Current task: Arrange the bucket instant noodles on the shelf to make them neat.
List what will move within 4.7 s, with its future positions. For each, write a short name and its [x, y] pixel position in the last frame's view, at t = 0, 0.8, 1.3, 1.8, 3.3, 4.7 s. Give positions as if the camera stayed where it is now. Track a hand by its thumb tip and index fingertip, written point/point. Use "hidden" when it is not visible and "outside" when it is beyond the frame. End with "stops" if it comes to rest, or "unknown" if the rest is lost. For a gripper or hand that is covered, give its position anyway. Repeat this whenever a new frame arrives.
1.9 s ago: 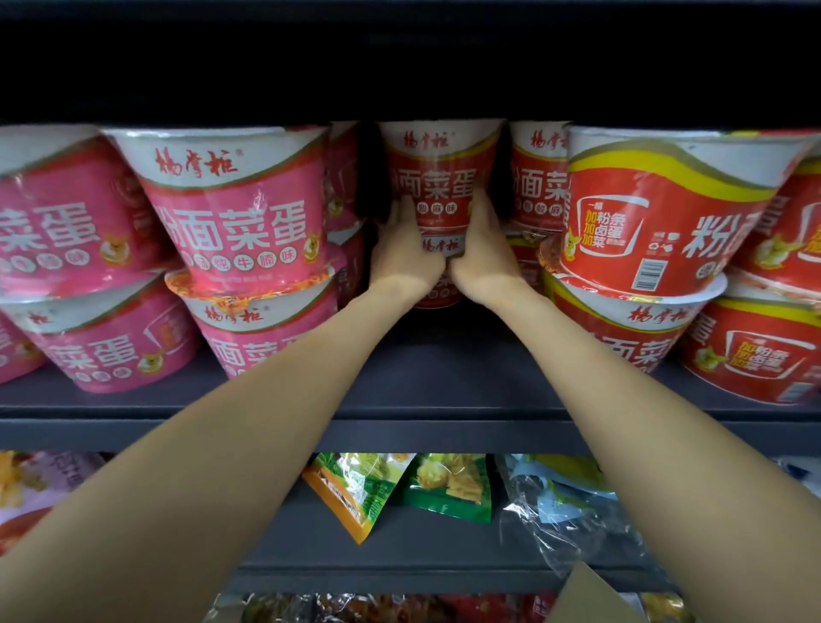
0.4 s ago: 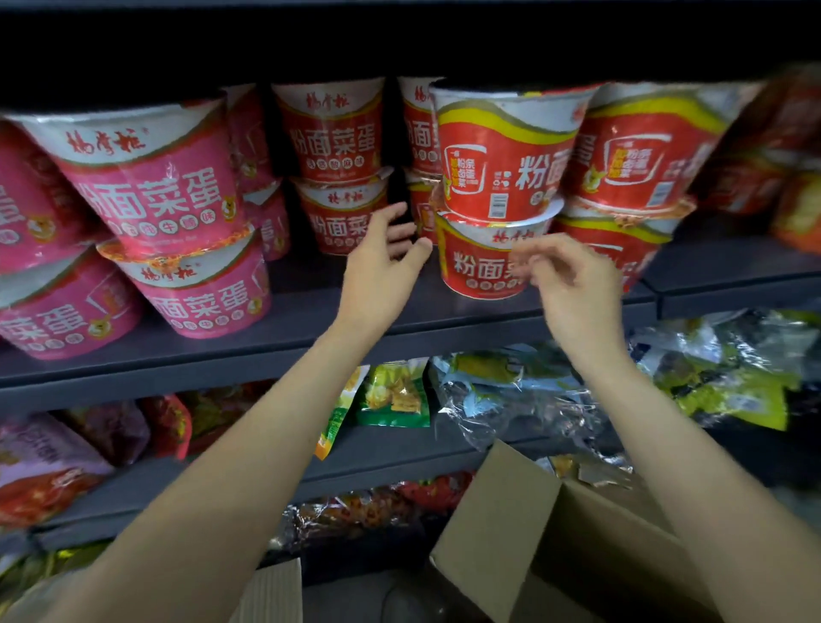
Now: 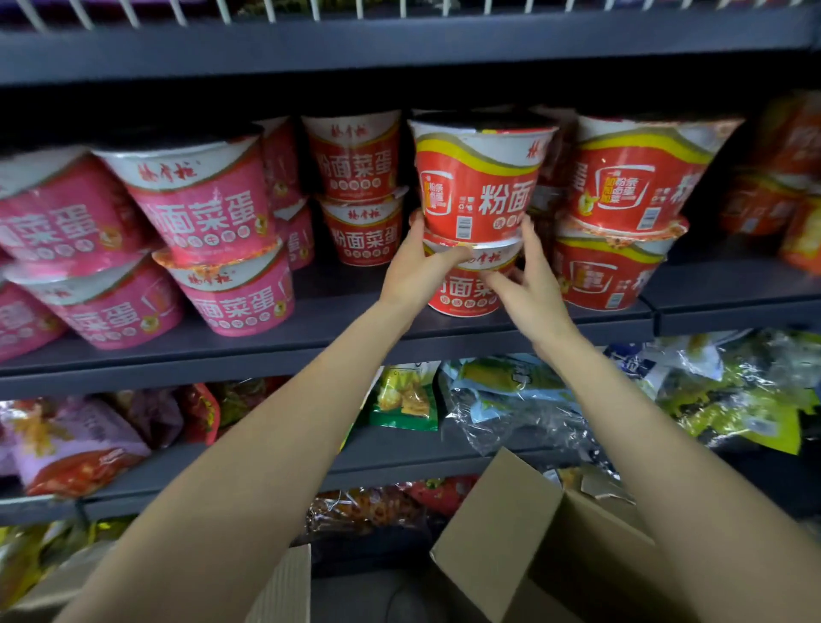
stack of two red noodle buckets: [477, 212] [346, 226] stops
stack of two red noodle buckets: [423, 186] [423, 186] [423, 186] [423, 186] [423, 186] [451, 184]
left hand: [483, 248]/[449, 210] [328, 274]/[299, 229] [334, 304]/[322, 238] [326, 294]/[323, 242] [335, 261]/[325, 254] [332, 253]/[323, 253]
right hand: [475, 263]/[511, 207] [375, 301]/[401, 224] [391, 293]/[402, 215] [381, 294]/[391, 217] [452, 247]/[449, 217] [476, 211]/[487, 184]

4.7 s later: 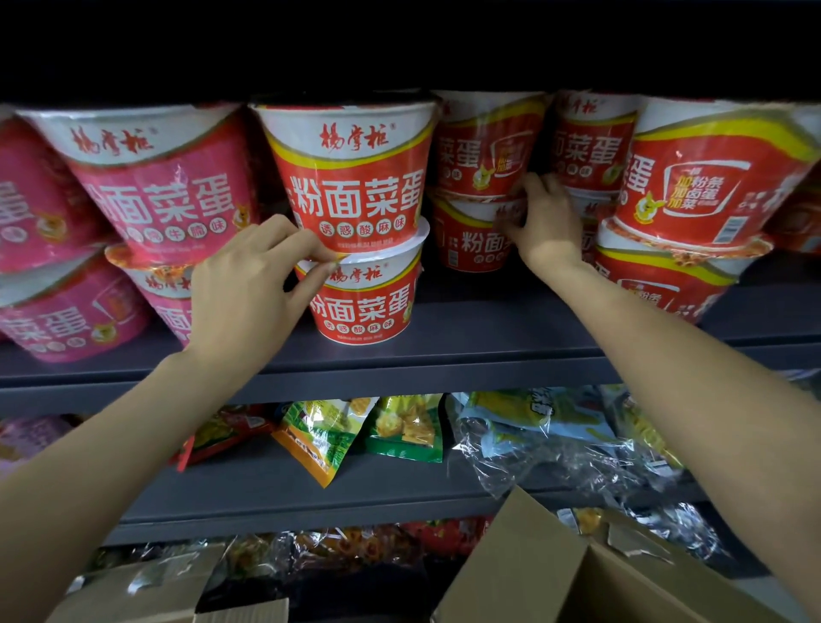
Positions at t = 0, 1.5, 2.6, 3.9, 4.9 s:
stack of two red noodle buckets: [481, 180] [489, 171] [490, 176] [489, 177] [513, 173]
left hand: [332, 258]/[320, 257] [513, 222]/[485, 175] [491, 195]/[448, 154] [474, 239]/[461, 170] [696, 265]/[620, 220]
right hand: [504, 215]/[519, 185] [526, 201]/[545, 156] [512, 212]/[527, 157] [504, 199]/[508, 160] [728, 253]/[741, 230]

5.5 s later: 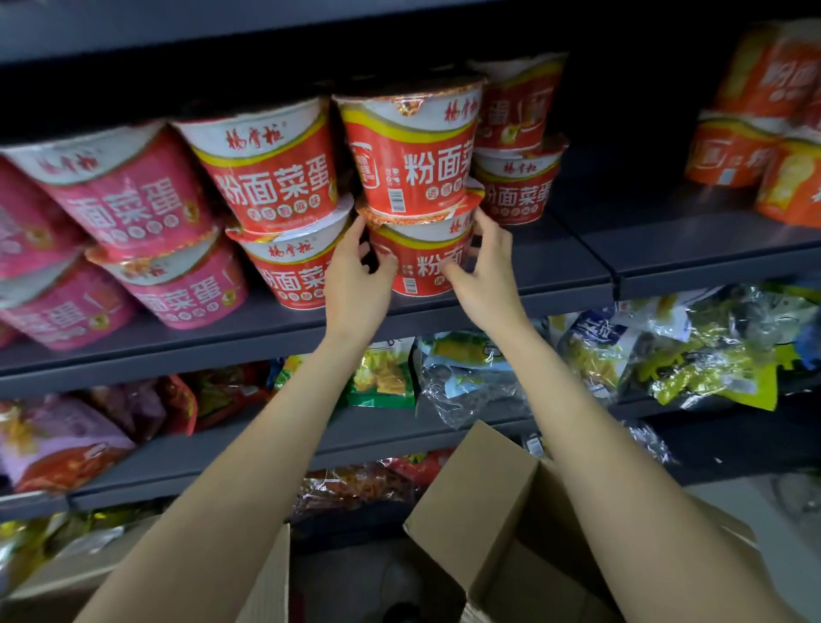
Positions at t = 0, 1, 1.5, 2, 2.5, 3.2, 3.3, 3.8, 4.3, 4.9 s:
stack of two red noodle buckets: [517, 141] [517, 141] [517, 141] [517, 141] [511, 140] [534, 157] [540, 161] [542, 158] [548, 160] [577, 162]
left hand: [393, 252]/[365, 209] [387, 256]/[358, 202] [420, 214]/[391, 158] [420, 239]/[390, 185] [437, 228]/[435, 203] [440, 223]/[437, 204] [449, 231]/[451, 206] [526, 231]/[523, 165] [521, 229]/[527, 163] [573, 201]/[543, 136]
right hand: [439, 260]/[471, 206] [468, 239]/[484, 194] [439, 199]/[464, 142] [430, 238]/[463, 159] [532, 196]/[524, 150] [555, 186]/[559, 181] [556, 195]/[559, 184] [525, 147]/[554, 79] [518, 150]/[615, 80] [596, 154]/[622, 112]

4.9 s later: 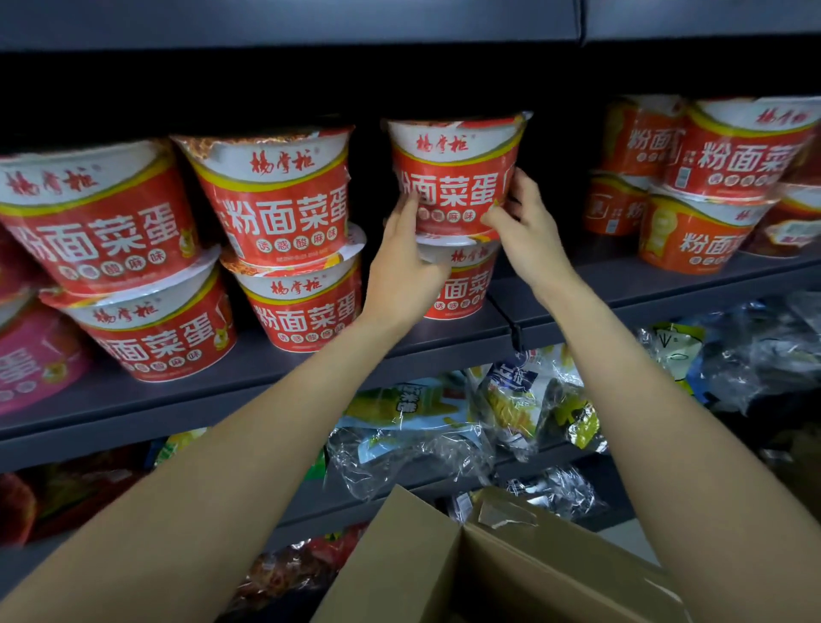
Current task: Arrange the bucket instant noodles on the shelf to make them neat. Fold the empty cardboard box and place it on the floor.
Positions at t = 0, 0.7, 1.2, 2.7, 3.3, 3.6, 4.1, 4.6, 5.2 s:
stack of two red noodle buckets: [454, 216] [456, 219] [440, 221] [389, 251] hidden hidden hidden hidden hidden
left hand: [457, 254]/[424, 188] [438, 267]/[409, 206] [428, 308]/[407, 231] outside unknown
right hand: [479, 207]/[502, 168] [504, 222]/[501, 189] [474, 251]/[479, 208] outside outside outside outside unknown

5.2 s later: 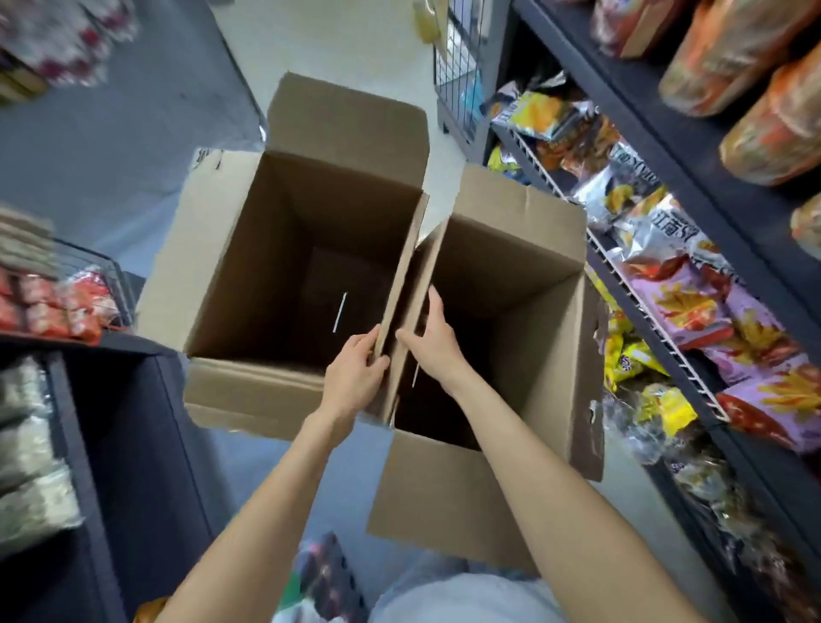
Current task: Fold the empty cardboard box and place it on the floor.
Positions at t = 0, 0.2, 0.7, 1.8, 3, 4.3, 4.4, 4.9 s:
cardboard box with pink print: [494, 353] [444, 249] [368, 112] [392, 98] stops
cardboard box with orange print: [298, 263] [265, 174] [230, 120] [304, 122] stops
left hand: [385, 353]/[385, 322] [348, 246]/[348, 219] [301, 115]/[295, 106] [335, 103]/[339, 104] [469, 334]/[475, 339] outside outside outside
right hand: [400, 333]/[430, 285] [350, 230]/[376, 190] [293, 101]/[299, 100] [366, 93]/[366, 91] [468, 503]/[485, 503] outside outside outside

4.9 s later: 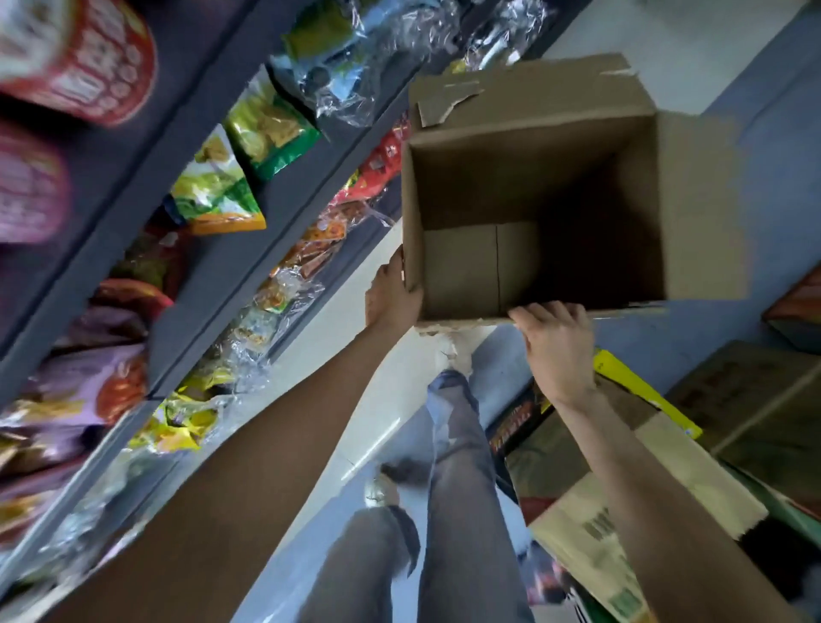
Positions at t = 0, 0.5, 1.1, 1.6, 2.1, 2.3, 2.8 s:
cardboard box with red print: [539, 212] outside outside outside outside outside outside
left hand: [419, 281]/[401, 249] outside/[142, 611] outside outside outside outside outside
right hand: [534, 331]/[518, 322] [378, 567]/[375, 510] outside outside outside outside outside

